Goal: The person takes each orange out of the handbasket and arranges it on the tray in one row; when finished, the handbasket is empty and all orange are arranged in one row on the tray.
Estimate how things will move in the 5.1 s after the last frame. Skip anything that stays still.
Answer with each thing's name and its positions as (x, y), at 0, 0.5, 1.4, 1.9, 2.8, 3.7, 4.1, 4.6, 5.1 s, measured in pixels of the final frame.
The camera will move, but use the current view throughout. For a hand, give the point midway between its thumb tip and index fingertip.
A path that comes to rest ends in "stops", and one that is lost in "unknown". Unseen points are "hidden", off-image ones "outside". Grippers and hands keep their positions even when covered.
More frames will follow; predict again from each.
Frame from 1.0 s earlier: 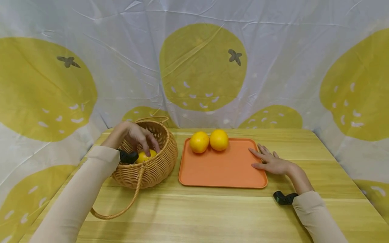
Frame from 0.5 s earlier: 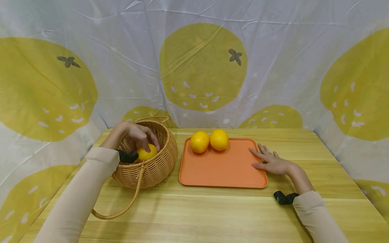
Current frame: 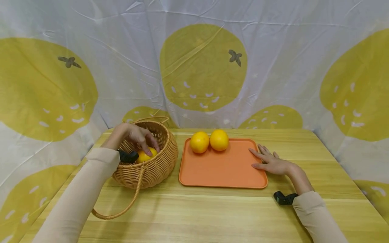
orange: (147, 156) (148, 152) (148, 148) (143, 129) (183, 126) (222, 150) (230, 153) (242, 145) (242, 147)
left hand: (150, 155) (152, 151) (152, 145) (146, 124) (187, 119) (226, 149) (231, 153) (244, 146) (244, 145)

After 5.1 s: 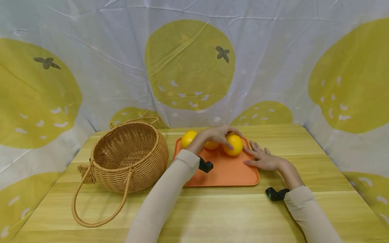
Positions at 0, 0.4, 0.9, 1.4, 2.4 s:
left hand: (235, 143) (232, 139) (234, 141) (231, 138) (229, 134)

